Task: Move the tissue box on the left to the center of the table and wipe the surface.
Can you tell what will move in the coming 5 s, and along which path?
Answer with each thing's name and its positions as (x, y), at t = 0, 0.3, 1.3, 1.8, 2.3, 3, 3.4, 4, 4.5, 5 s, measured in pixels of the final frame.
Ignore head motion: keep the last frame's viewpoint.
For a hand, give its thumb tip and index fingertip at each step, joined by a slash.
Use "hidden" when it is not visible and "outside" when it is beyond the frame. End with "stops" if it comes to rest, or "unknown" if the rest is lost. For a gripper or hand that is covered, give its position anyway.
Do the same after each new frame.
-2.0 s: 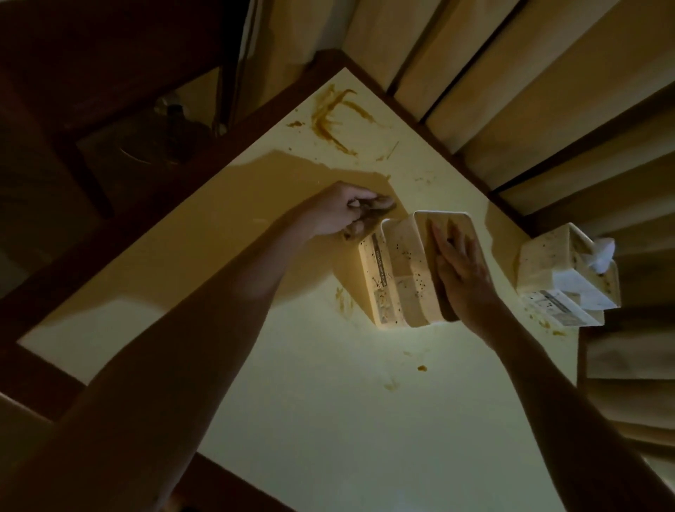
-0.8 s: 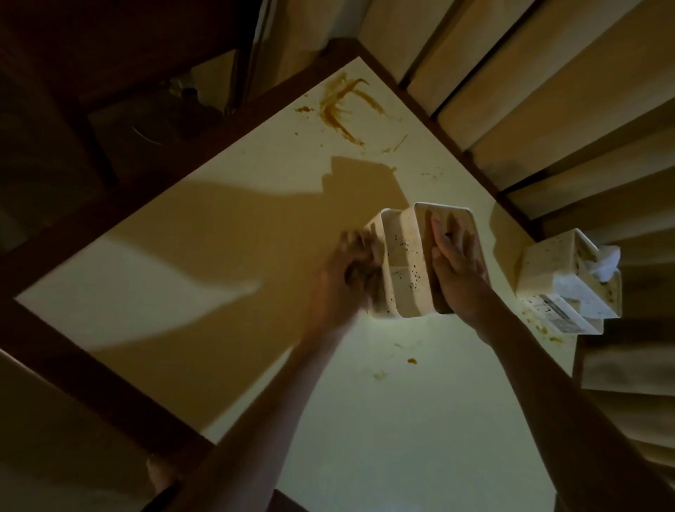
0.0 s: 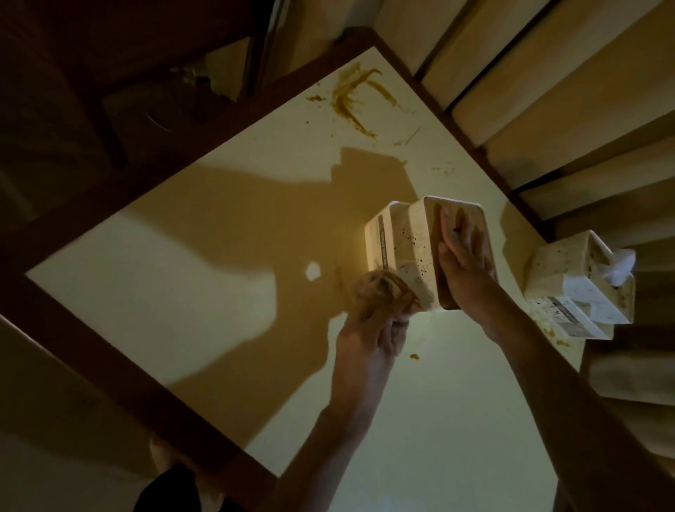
crumpled brownish wiping cloth: (382, 291) (378, 239) (409, 219) (410, 228) (409, 229) (410, 229) (414, 225) (418, 223) (419, 286) (415, 288)
left hand: (389, 320)/(413, 298) (388, 253)/(395, 245) (427, 230)/(407, 229) (416, 231)/(423, 197) (414, 234)/(405, 212) (409, 227)/(415, 231) (420, 231)/(419, 237) (427, 238)/(431, 227) (420, 267)/(411, 265) (420, 295)/(425, 268)
right hand: (441, 241)/(445, 205) (442, 240)/(445, 206) (428, 266)/(444, 218) (431, 256)/(446, 212) (432, 248)/(441, 211) (428, 256)/(439, 214) (425, 250)/(441, 210) unknown

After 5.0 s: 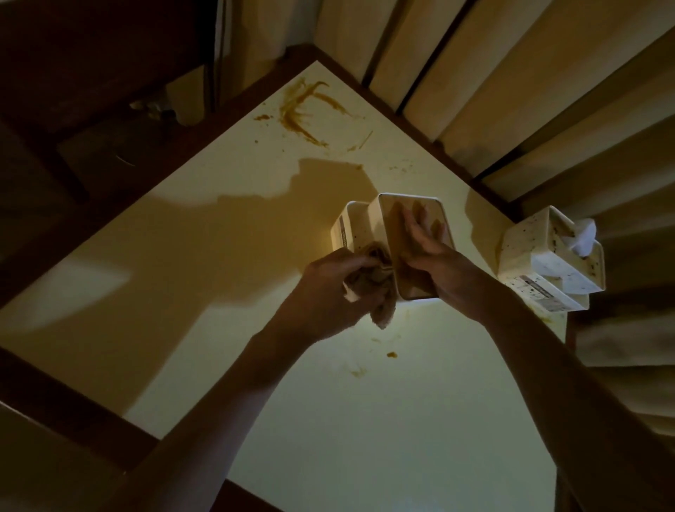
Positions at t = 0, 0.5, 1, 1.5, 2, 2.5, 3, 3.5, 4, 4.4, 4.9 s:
white tissue box with wooden lid: (393, 250) (392, 249) (392, 249) (393, 250) (393, 249) (395, 249) (393, 251) (378, 261) (385, 281) (397, 286) (404, 285)
crumpled brownish wiping cloth: (373, 287) (377, 276) (375, 274) (372, 281) (375, 280) (375, 281) (315, 249) (257, 276) (273, 247) stops
left hand: (379, 293)/(381, 266) (372, 283)/(375, 273) (378, 280)/(380, 258) (374, 272)/(377, 275) (373, 273)/(378, 278) (378, 268)/(382, 273) (318, 234)/(325, 227) (266, 233)/(267, 236) (331, 270)/(335, 233) (349, 286)/(359, 257) (359, 271)/(365, 245)
right hand: (397, 255)/(400, 206) (387, 263)/(399, 206) (390, 265)/(398, 206) (386, 259)/(399, 204) (389, 265)/(399, 205) (388, 262)/(403, 205) (384, 256)/(401, 201) (379, 290)/(376, 214) (424, 324)/(454, 280) (440, 324)/(447, 294) (437, 325)/(443, 296)

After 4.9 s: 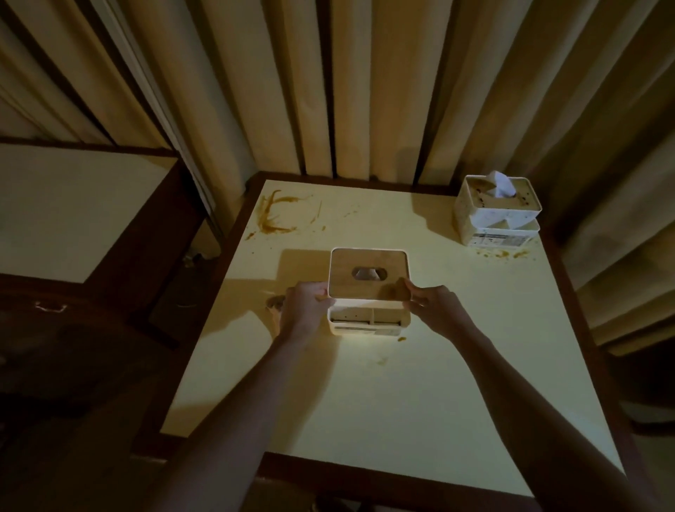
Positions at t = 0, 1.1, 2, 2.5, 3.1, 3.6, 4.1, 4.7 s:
white tissue box with wooden lid: (369, 290) (365, 286) (376, 245) (382, 245) stops
crumpled brownish wiping cloth: (276, 312) (276, 312) (276, 312) (276, 312) (287, 314) (302, 286) (345, 225) (340, 229)
left hand: (334, 297)/(332, 281) (332, 317)/(321, 281) (357, 225)/(354, 224) (324, 229)/(328, 230) (303, 310)/(304, 305) (317, 288)/(317, 282) (358, 241)/(349, 235) (352, 240)/(345, 238)
right hand: (406, 303)/(405, 283) (391, 330)/(412, 276) (392, 266)/(406, 235) (401, 255)/(420, 221) (400, 253)/(407, 218) (402, 250)/(407, 217) (403, 244)/(401, 212) (403, 244)/(397, 211)

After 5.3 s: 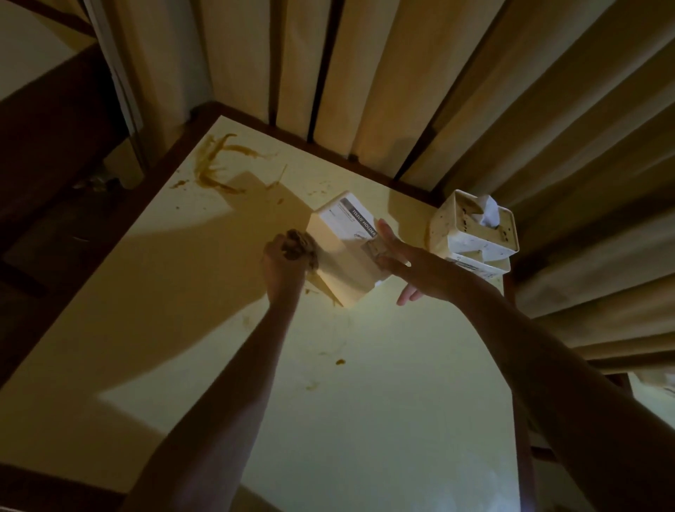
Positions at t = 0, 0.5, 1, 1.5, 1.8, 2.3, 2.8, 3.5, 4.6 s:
white tissue box with wooden lid: (348, 248) (349, 247) (344, 246) (350, 247) (352, 249) (342, 259) (337, 291) (335, 304) (339, 305)
crumpled brownish wiping cloth: (298, 248) (303, 255) (305, 289) (219, 289) stops
left hand: (303, 261)/(301, 251) (306, 267)/(306, 256) (299, 299)/(309, 294) (328, 210)/(309, 191) (343, 216)/(326, 193) (303, 266)/(292, 239) (288, 324)/(279, 292) (281, 350)/(277, 292) (329, 298)/(341, 289)
right hand: (377, 259)/(380, 214) (379, 258)/(381, 214) (376, 257)/(379, 215) (380, 256)/(413, 225) (382, 254)/(388, 266) (361, 291)/(382, 260) (356, 342)/(384, 303) (369, 347)/(382, 327) (368, 308)/(377, 287)

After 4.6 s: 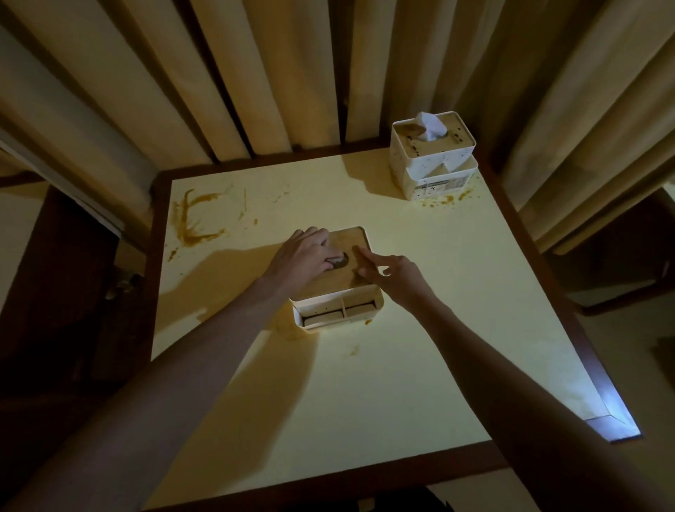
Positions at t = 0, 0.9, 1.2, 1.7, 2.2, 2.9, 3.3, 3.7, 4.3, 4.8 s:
crumpled brownish wiping cloth: (240, 317) (240, 317) (240, 317) (240, 317) (240, 317) (240, 317) (240, 317) (229, 313) (197, 300) (140, 258)
white tissue sheet: (334, 260) (325, 259) (320, 259) (321, 253) (335, 255) (331, 251) stops
left hand: (327, 278)/(332, 266) (320, 249)/(320, 248) (312, 247)/(313, 246) (307, 248)/(314, 221) (337, 253)/(342, 253) (309, 322)/(272, 286) (297, 314)/(296, 298) (254, 309)/(256, 286) (198, 312)/(195, 296) (141, 256)/(132, 245)
right hand: (359, 268)/(360, 248) (357, 270)/(359, 247) (357, 270)/(359, 247) (358, 270)/(360, 248) (358, 270)/(360, 248) (366, 291)/(377, 253) (368, 290)/(366, 266) (360, 290)/(369, 254) (260, 299)/(257, 274) (174, 317)/(197, 286)

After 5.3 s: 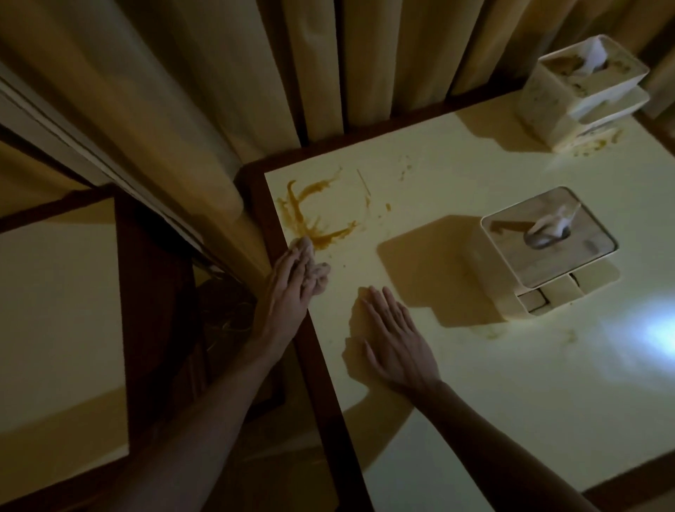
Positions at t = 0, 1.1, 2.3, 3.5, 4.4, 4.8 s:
crumpled brownish wiping cloth: (310, 269) (322, 243) (386, 178) (365, 154) (303, 223) (306, 252)
left hand: (313, 278)/(308, 257) (327, 255)/(306, 230) (389, 186)/(385, 174) (365, 162)/(366, 161) (309, 227)/(291, 203) (315, 256)/(315, 224)

